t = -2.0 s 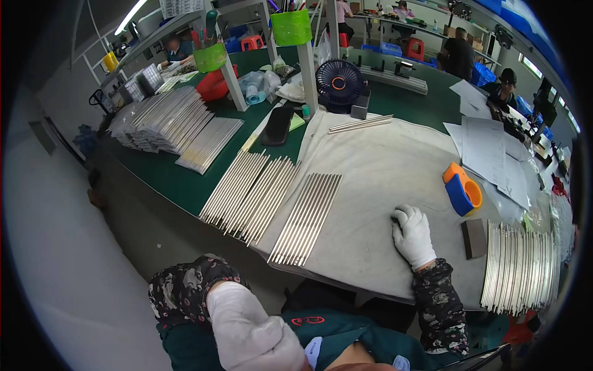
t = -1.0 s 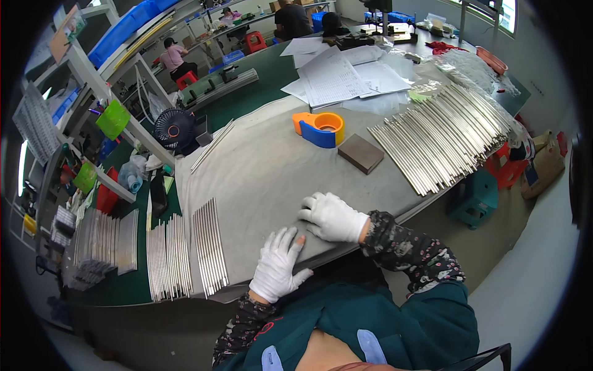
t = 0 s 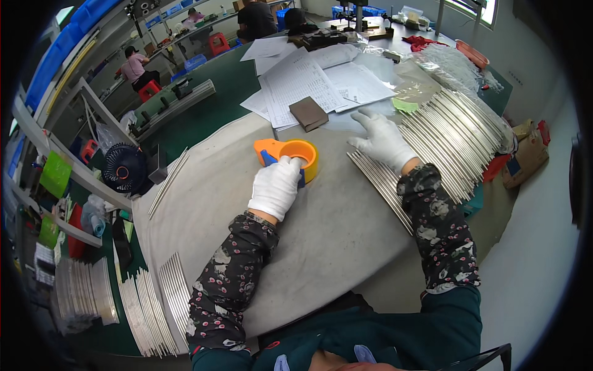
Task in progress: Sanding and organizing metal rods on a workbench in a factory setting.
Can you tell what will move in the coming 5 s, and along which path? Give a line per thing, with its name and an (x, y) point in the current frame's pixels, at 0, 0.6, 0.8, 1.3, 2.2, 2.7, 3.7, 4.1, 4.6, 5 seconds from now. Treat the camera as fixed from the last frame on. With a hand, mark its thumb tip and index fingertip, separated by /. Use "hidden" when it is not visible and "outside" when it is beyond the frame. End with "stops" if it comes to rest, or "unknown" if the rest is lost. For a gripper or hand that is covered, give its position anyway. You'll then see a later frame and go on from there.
orange and blue tape dispenser: (288, 160) (240, 137) stops
batch of shiny metal rods: (426, 162) (426, 173) (422, 172) (407, 177) (276, 283) (286, 270) (274, 278) (272, 282) (266, 278) (262, 277)
left hand: (295, 178)/(294, 167) (267, 177)/(263, 157) (294, 202)/(294, 186) (306, 204)/(310, 191) (267, 307)/(272, 261) (313, 295)/(322, 249) (269, 316)/(276, 282) (275, 319)/(286, 287) (317, 345)/(289, 298) (305, 334)/(287, 298)
right hand: (351, 142)/(355, 117) (422, 163)/(429, 162) (413, 158)/(424, 161) (395, 165)/(413, 174) (273, 267)/(288, 253) (342, 240)/(343, 213) (325, 300)/(303, 265) (326, 336)/(287, 296) (316, 336)/(294, 298) (315, 328)/(295, 294)

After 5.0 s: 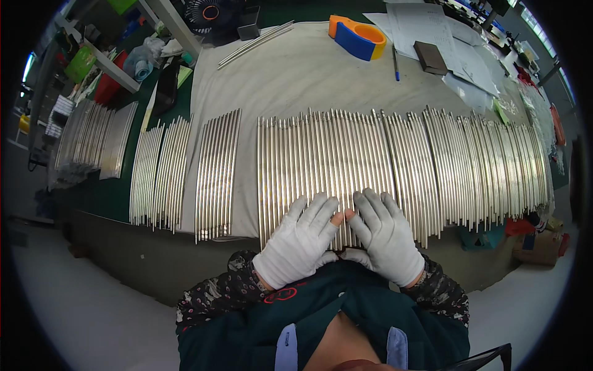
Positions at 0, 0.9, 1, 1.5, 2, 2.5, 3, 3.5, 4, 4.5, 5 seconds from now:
batch of shiny metal rods: (334, 176) (339, 174) (342, 172) (364, 173) (365, 175) (360, 172) (368, 177) (370, 173) (382, 171) stops
left hand: (330, 261)/(339, 213) (292, 264)/(311, 216) (297, 266)/(312, 214) (303, 263)/(316, 206) (312, 228)/(332, 173) (312, 214)/(330, 169) (298, 213)/(322, 168) (396, 210)/(422, 175) (404, 218)/(434, 181) (406, 227)/(434, 187) (406, 219)/(434, 183)
right hand: (345, 259)/(350, 212) (390, 242)/(413, 192) (382, 247)/(405, 196) (418, 207)/(445, 175) (445, 169)/(456, 174) (437, 161)/(448, 175) (436, 165)/(442, 174) (453, 213)/(452, 195) (439, 222)/(449, 203) (419, 232)/(444, 194) (413, 236)/(438, 197)

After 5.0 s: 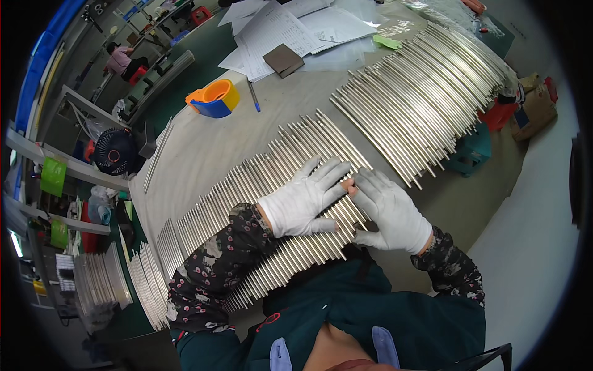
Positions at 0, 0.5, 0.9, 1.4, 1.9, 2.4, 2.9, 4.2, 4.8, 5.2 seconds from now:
batch of shiny metal rods: (280, 204) (297, 197) (299, 199) (299, 202) (300, 202) (297, 202) (297, 203) hidden (292, 209) (281, 207)
left hand: (338, 224)/(348, 172) (316, 129)/(315, 100) (306, 134)/(308, 105) (324, 169)/(325, 130) (353, 172)/(358, 134) (344, 176)/(351, 139) (347, 174)/(354, 137) unknown
right hand: (353, 235)/(354, 185) (397, 230)/(398, 235) (386, 233)/(387, 234) (375, 252)/(377, 246) (391, 227)/(391, 223) unknown

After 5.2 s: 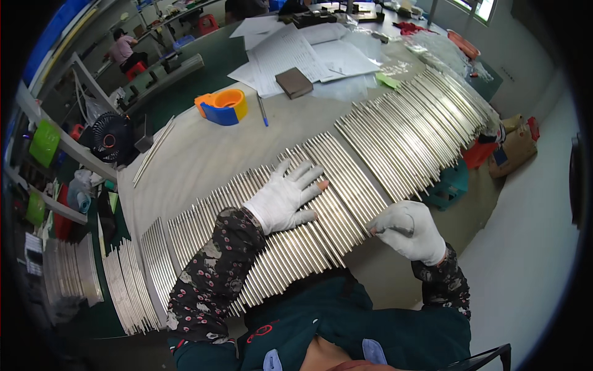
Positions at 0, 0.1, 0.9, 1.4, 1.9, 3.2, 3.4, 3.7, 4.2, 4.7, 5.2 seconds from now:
brown sanding block: (294, 83) (294, 83) (292, 86) (363, 185) (396, 228) (391, 237) (371, 221) (382, 270) (359, 265) (363, 245) (361, 241)
right hand: (377, 235)/(372, 229) (366, 195)/(361, 190) (305, 100)/(309, 82) (360, 202)/(372, 163) (386, 247)/(400, 207) (381, 257)/(389, 227) (363, 245)/(369, 215) (374, 291)/(377, 264) (354, 285)/(359, 258) (357, 263)/(363, 235) (358, 264)/(361, 235)

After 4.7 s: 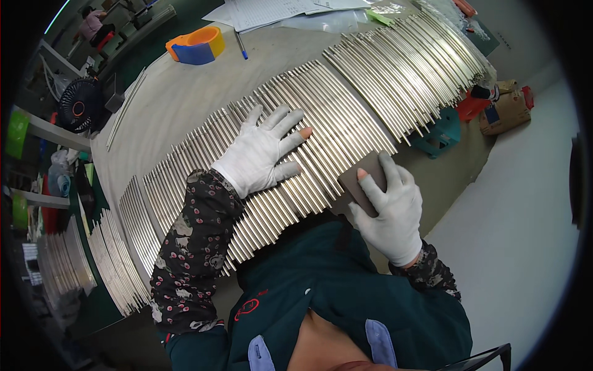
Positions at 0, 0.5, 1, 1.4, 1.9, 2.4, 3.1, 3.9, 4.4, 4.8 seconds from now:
brown sanding block: (364, 183) (361, 178) (368, 185) (385, 207) (368, 182) (380, 204) (352, 216) (337, 222) stops
left hand: (301, 169)/(309, 127) (304, 171)/(311, 127) (301, 175)/(307, 131) (302, 174)/(306, 130) (305, 169)/(309, 127) (301, 168)/(307, 126) (300, 162)/(305, 123) (272, 180)/(279, 137) (248, 128)/(236, 97) (252, 121)/(241, 95)
right hand: (356, 205)/(362, 172) (357, 206)/(360, 172) (359, 209)/(363, 177) (377, 229)/(381, 200) (362, 210)/(367, 180) (374, 228)/(379, 200) (348, 241)/(350, 212) (340, 249)/(334, 218) stops

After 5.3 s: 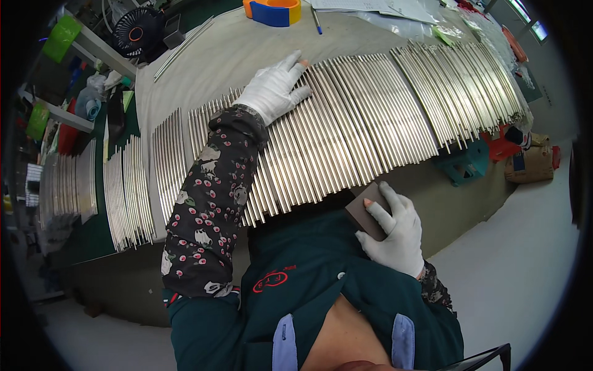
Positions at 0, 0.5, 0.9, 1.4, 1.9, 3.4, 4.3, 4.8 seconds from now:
brown sanding block: (370, 210) (362, 207) (351, 193) (333, 192) (336, 168) (311, 221) (319, 221) (319, 223)
batch of shiny metal rods: (310, 134) (303, 132) (311, 126) (302, 113) (305, 110) (286, 124) (303, 127) (302, 127)
left hand: (307, 89)/(301, 62) (292, 85)/(277, 69) (303, 139)/(302, 102) (307, 126)/(305, 90) (315, 158)/(314, 110) (257, 216)/(244, 147) (243, 95)/(241, 66) (247, 94)/(246, 68)
right hand: (362, 235)/(369, 204) (358, 233)/(361, 201) (350, 209)/(345, 180) (334, 206)/(322, 182) (342, 182)/(327, 157) (315, 244)/(310, 211) (320, 245)/(315, 212) (319, 248)/(316, 216)

